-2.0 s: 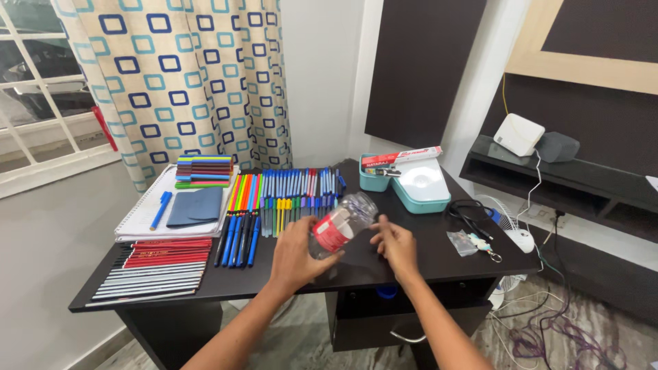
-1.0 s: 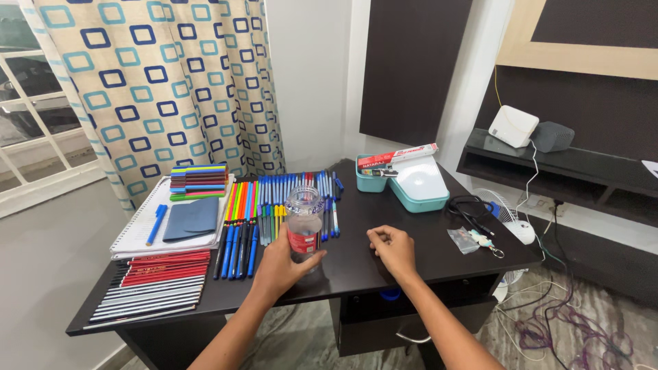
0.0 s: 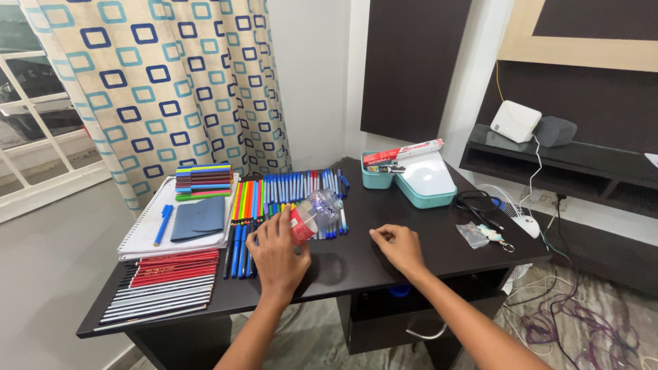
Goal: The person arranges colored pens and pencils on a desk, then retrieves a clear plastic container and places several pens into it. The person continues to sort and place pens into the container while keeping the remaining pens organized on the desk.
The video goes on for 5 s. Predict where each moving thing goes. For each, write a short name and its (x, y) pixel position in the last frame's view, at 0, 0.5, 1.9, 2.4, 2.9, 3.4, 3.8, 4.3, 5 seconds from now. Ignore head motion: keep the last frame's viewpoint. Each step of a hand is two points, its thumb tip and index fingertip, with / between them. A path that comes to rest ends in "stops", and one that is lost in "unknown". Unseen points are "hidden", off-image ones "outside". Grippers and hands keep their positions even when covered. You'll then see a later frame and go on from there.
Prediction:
white pen with dark cap: hidden hidden hidden (332, 186) (357, 179) (369, 187) (329, 219) hidden hidden
left hand: (303, 243)/(286, 208) (301, 242)/(284, 209) (309, 241)/(287, 212) (311, 241)/(287, 212) (312, 244)/(291, 210) (311, 246)/(293, 212) (311, 246)/(293, 212) (311, 247)/(294, 213) (314, 248)/(299, 216)
right hand: (372, 232)/(376, 234) (364, 219)/(371, 225) (324, 190)/(333, 188) (329, 179)/(336, 184) (357, 196)/(352, 192) (350, 206)/(351, 197) (348, 205)/(347, 202) (345, 206)/(341, 201) (336, 183)/(338, 178)

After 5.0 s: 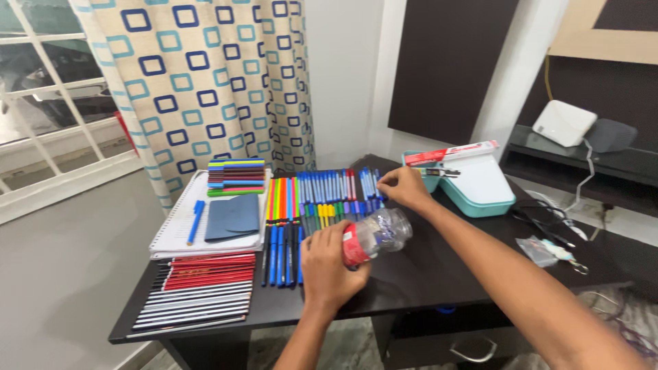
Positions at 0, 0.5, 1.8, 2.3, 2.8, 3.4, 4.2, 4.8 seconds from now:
clear plastic bottle with red label: (370, 237) (359, 230) (361, 230) (359, 231) (358, 234) (359, 236) (362, 232) (356, 227)
white pen with red cap: (353, 184) (353, 184) (388, 153) (432, 166) (414, 196) hidden hidden hidden
left hand: (365, 260)/(349, 224) (358, 249)/(337, 220) (360, 250)/(337, 218) (359, 252)/(339, 218) (360, 257)/(340, 221) (360, 258)/(342, 223) (358, 255)/(341, 220) (357, 248)/(334, 217)
right hand: (378, 185)/(380, 180) (360, 187)/(361, 181) (384, 167)/(385, 148) (423, 184)/(466, 120) (398, 220)/(437, 150) (411, 223)/(433, 166) (366, 185)/(366, 183) (353, 187)/(350, 181)

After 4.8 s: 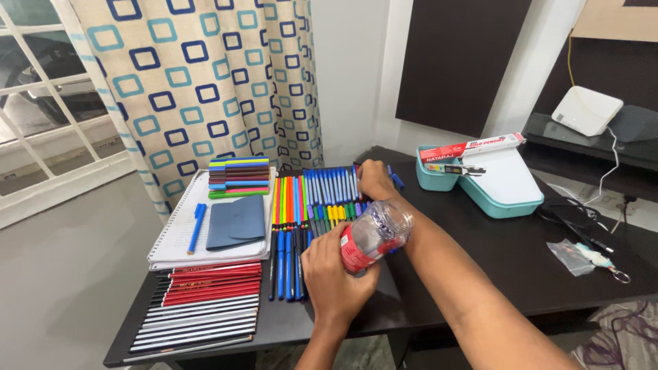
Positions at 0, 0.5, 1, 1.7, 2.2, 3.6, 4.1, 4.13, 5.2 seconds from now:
clear plastic bottle with red label: (372, 235) (369, 235) (367, 236) (345, 230) (353, 230) (389, 253) (391, 252) (391, 252) (378, 240)
white pen with red cap: (358, 181) (366, 173) (369, 191) (374, 222) (417, 213) (438, 283) hidden hidden hidden
light blue pen with blue cap: hidden hidden hidden hidden hidden (381, 187) (381, 187) (381, 187) (368, 180)
left hand: (374, 259)/(348, 225) (372, 259)/(344, 224) (373, 261)/(343, 225) (358, 251)/(323, 222) (362, 253)/(330, 221) (381, 276)/(374, 234) (383, 276)/(372, 234) (383, 276)/(372, 234) (377, 263)/(355, 224)
right hand: (362, 184)/(359, 177) (360, 179)/(368, 175) (398, 182)/(394, 160) (373, 230)/(367, 213) (417, 207)/(417, 200) (444, 249)/(441, 232) (437, 210)/(436, 204) (433, 207)/(431, 201) (371, 190)/(376, 181)

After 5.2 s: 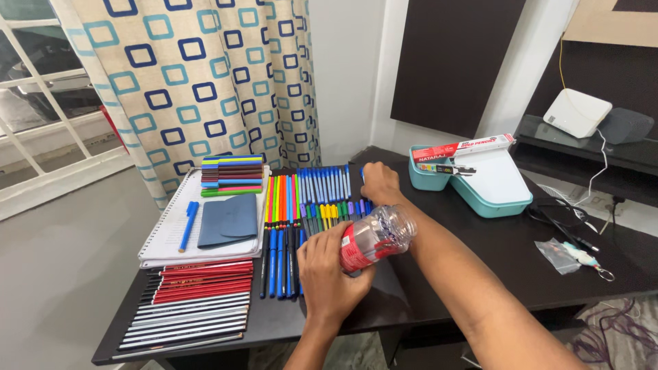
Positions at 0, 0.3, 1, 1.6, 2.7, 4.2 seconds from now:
clear plastic bottle with red label: (371, 239) (372, 241) (371, 241) (374, 246) (375, 250) (387, 257)
light blue pen with blue cap: (364, 181) (362, 181) (372, 151) (471, 207) (413, 247) (399, 264)
left hand: (370, 263)/(349, 224) (370, 265)/(349, 226) (368, 265)/(349, 225) (370, 271)/(356, 228) (370, 275)/(359, 233) (374, 275)/(372, 233)
right hand: (367, 191)/(371, 182) (365, 193)/(370, 182) (374, 150)/(374, 153) (444, 208)/(443, 201) (428, 244)/(420, 224) (422, 263)/(418, 257)

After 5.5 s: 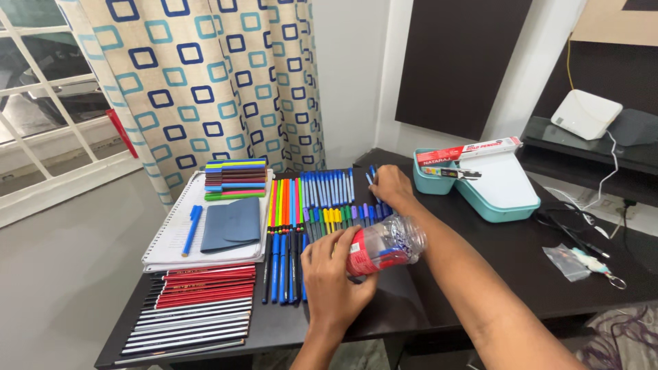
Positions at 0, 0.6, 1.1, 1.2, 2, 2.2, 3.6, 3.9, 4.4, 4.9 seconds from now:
light blue pen with blue cap: (372, 187) (368, 187) (368, 183) (371, 176) (451, 224) (442, 235) hidden hidden hidden hidden
light blue pen with blue cap: hidden hidden hidden hidden (396, 196) (396, 196) (378, 181) (373, 182) (375, 162) (471, 208)
right hand: (372, 189)/(376, 186) (371, 191)/(375, 185) (366, 183)/(373, 179) (370, 172)/(376, 172) (451, 227)/(471, 184) (446, 237)/(463, 205) (378, 183)/(375, 182) (372, 188)/(377, 185) (376, 166)/(377, 170) (465, 211)/(474, 199)

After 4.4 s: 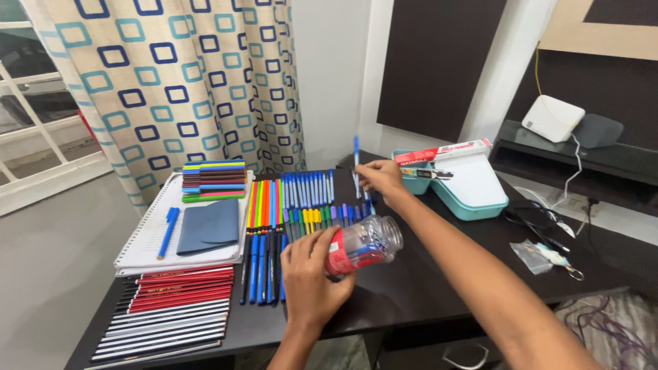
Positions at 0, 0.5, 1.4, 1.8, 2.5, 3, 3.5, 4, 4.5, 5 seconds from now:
clear plastic bottle with red label: (358, 246) (360, 249) (363, 256) (364, 259) (364, 258) (366, 254) (365, 256) (364, 257) (353, 244) (340, 228)
light blue pen with blue cap: (357, 164) (446, 208) (379, 257) (376, 258) hidden hidden hidden hidden hidden hidden
light blue pen with dark cap: hidden (365, 186) (365, 186) (365, 186) (365, 186) (365, 186) (365, 186) (369, 186) (377, 176) (389, 169)
left hand: (352, 270)/(336, 228) (353, 273)/(339, 232) (354, 279)/(345, 237) (354, 281)/(347, 238) (354, 279)/(346, 236) (356, 278)/(346, 235) (355, 279)/(346, 235) (355, 278)/(346, 236) (345, 268)/(324, 230) (331, 259)/(312, 221)
right hand: (357, 169)/(359, 172) (440, 211)/(449, 199) (425, 243)/(421, 213) (408, 255)/(398, 248) (385, 203)/(381, 195) (371, 194)/(366, 187) (379, 193)/(378, 187) (365, 194)/(369, 196) (385, 179)/(386, 178) (379, 176)/(375, 171)

